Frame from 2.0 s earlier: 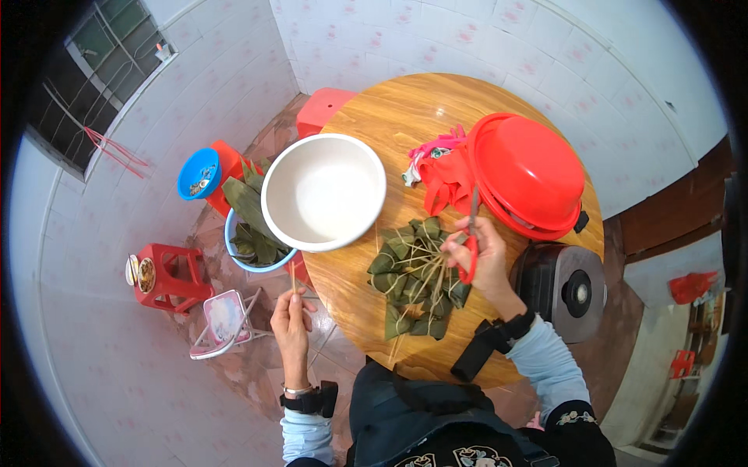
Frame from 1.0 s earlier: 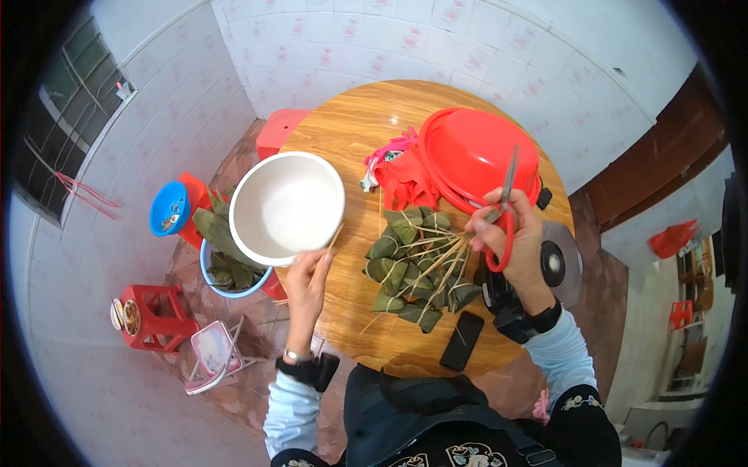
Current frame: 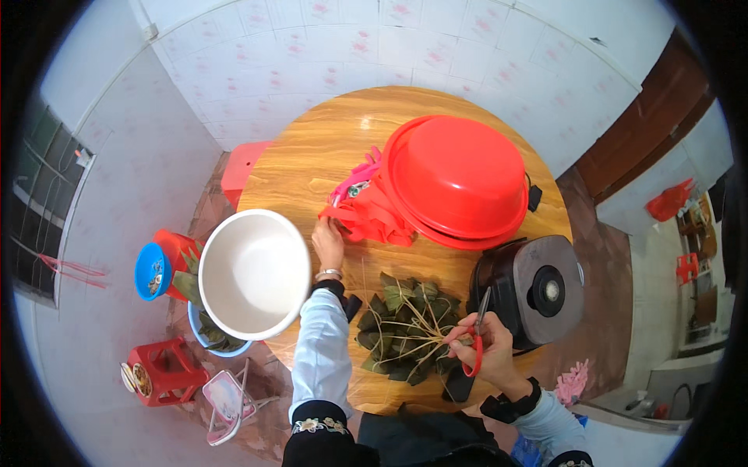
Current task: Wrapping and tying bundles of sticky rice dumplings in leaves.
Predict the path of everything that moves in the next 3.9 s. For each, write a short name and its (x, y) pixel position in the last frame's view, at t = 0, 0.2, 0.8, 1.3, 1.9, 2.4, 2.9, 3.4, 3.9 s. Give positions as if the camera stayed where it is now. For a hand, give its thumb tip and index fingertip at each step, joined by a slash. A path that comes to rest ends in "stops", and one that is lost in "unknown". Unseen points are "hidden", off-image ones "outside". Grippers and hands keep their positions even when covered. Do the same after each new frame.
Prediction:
red-handled scissors: (477, 336) (469, 338) (488, 330) (486, 329) (483, 311) (489, 296) (463, 284) (450, 277) (441, 275)
tied bunch of leaf-wrapped dumplings: (408, 329) (404, 328) (419, 325) (418, 324) (419, 323) (417, 320) (404, 305) (399, 308) (396, 308)
left hand: (334, 220)/(332, 218) (334, 221)/(334, 216) (320, 212)/(314, 198) (327, 222)/(324, 217) (362, 318)/(355, 317) (342, 334)/(340, 324) (373, 340)/(365, 329) (347, 347)/(354, 349) (347, 347)/(355, 349)
right hand: (454, 346)/(461, 324) (448, 348)/(455, 326) (465, 338)/(475, 314) (463, 337)/(471, 316) (460, 319)/(467, 298) (460, 303)/(470, 276) (440, 294)/(447, 270) (432, 286)/(435, 263) (423, 284)/(426, 261)

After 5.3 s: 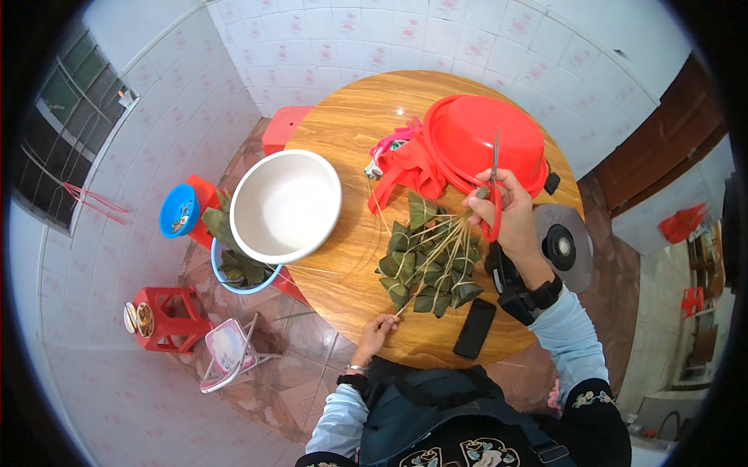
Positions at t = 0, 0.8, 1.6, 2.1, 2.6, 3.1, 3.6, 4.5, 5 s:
red-handled scissors: (493, 194) (481, 227) (433, 322) (429, 335) (437, 337) stops
left hand: (394, 320)/(399, 320) (392, 302)/(393, 302) (394, 309)/(397, 308) (406, 296)/(407, 299) (397, 314)/(401, 321) (376, 314)/(384, 317) (367, 305)/(393, 299) (371, 304)/(394, 294) (397, 290)/(406, 291)
right hand: (474, 200)/(479, 177) (464, 231)/(472, 205) (425, 333)/(426, 325) (438, 340)/(433, 331) (417, 320)/(407, 303) (423, 292)/(417, 291) (412, 340)/(404, 332) (453, 373)/(446, 372) (466, 376)/(462, 375)

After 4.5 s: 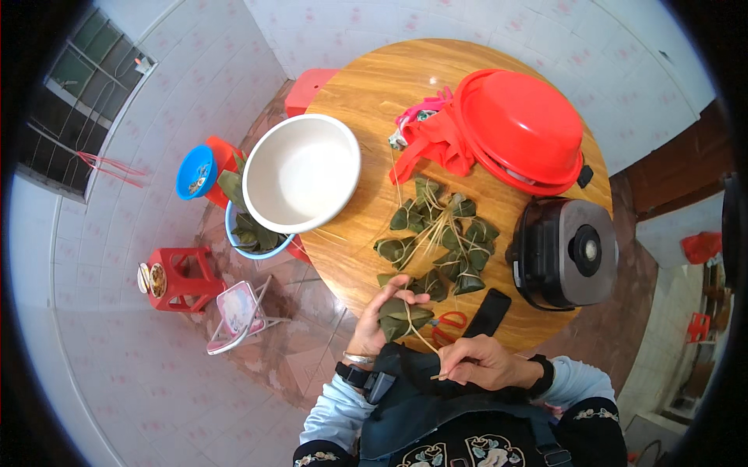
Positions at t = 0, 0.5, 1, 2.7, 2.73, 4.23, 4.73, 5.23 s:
left hand: (379, 286)/(405, 277) (408, 272)/(418, 273) (416, 283)/(421, 285) (386, 290)/(395, 272) (387, 289)/(396, 272) (410, 294)/(410, 276) (416, 297)/(417, 280) (408, 288)/(408, 274)
right hand: (452, 376)/(445, 373) (467, 379)/(462, 378) (514, 250)/(508, 259) (436, 302)/(435, 296) (435, 302)/(435, 296) (440, 312)/(433, 302) (437, 328)/(427, 324) (420, 338)/(410, 333)

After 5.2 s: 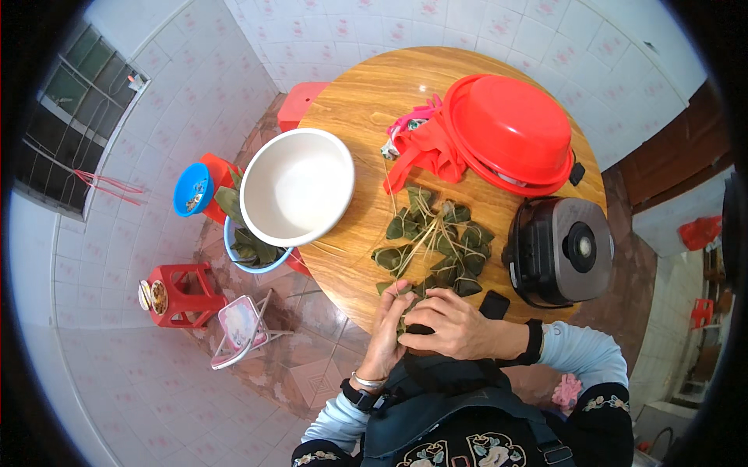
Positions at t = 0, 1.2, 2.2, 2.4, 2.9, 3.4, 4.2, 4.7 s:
left hand: (406, 296)/(406, 283) (407, 300)/(403, 283) (405, 302)/(404, 289) (404, 300)/(405, 289) (388, 291)/(399, 291) (388, 284)/(397, 284) (416, 364)/(423, 325) (423, 367)/(420, 319)
right hand: (420, 344)/(410, 339) (435, 328)/(434, 312) (420, 341)/(410, 342) (418, 343)/(403, 344) (414, 358)/(403, 364) (407, 401)/(398, 397) (439, 323)/(433, 324) (431, 339)/(432, 334)

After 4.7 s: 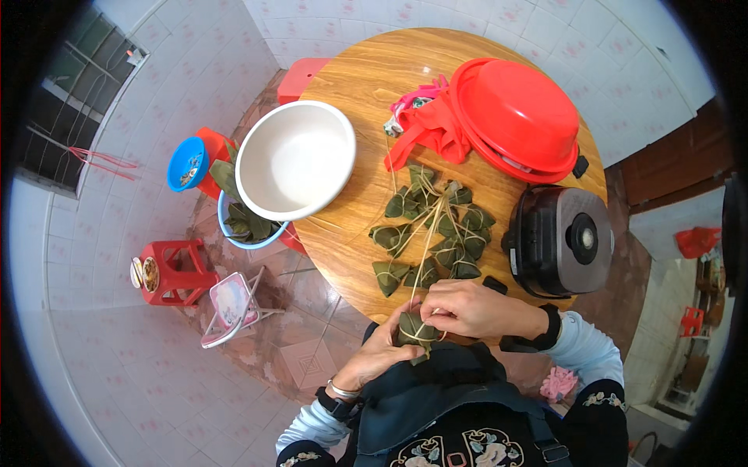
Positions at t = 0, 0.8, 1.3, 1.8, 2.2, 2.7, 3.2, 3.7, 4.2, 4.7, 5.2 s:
left hand: (420, 352)/(418, 301) (427, 353)/(421, 304) (428, 364)/(426, 316) (428, 352)/(420, 301) (428, 353)/(420, 303) (431, 348)/(416, 297) (423, 336)/(414, 296) (425, 340)/(416, 300) (433, 349)/(426, 302) (424, 337)/(414, 289) (401, 324)/(416, 289)
right hand: (431, 322)/(432, 317) (428, 329)/(429, 320) (430, 353)/(432, 350) (440, 328)/(437, 322) (441, 323)/(439, 318) (445, 321)/(439, 316) (450, 316)/(441, 310) (441, 319)/(438, 317) (433, 339)/(434, 333) (404, 383)/(398, 381) (402, 400)/(403, 393)

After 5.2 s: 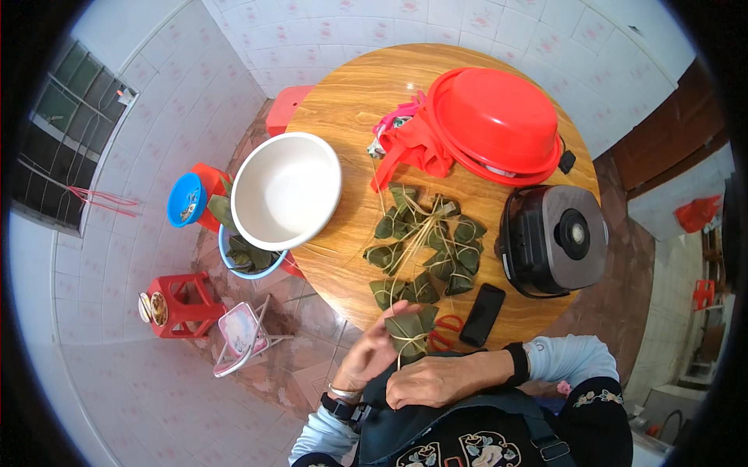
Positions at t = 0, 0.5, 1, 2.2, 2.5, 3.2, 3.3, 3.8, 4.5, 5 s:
left hand: (396, 338)/(408, 304) (382, 298)/(394, 295) (368, 292)/(379, 292) (373, 284)/(384, 281) (391, 301)/(400, 305) (382, 298)/(392, 305) (386, 299)/(396, 307) (398, 300)/(406, 307) (410, 305)/(416, 311) (406, 312)/(410, 314)
right hand: (401, 410)/(402, 403) (392, 413)/(391, 407) (394, 387)/(388, 381) (427, 303)/(427, 290) (456, 264)/(456, 253) (459, 292)/(460, 274) (461, 294)/(462, 273) (474, 304)/(464, 287) (474, 315)/(472, 305) (443, 341)/(439, 330)

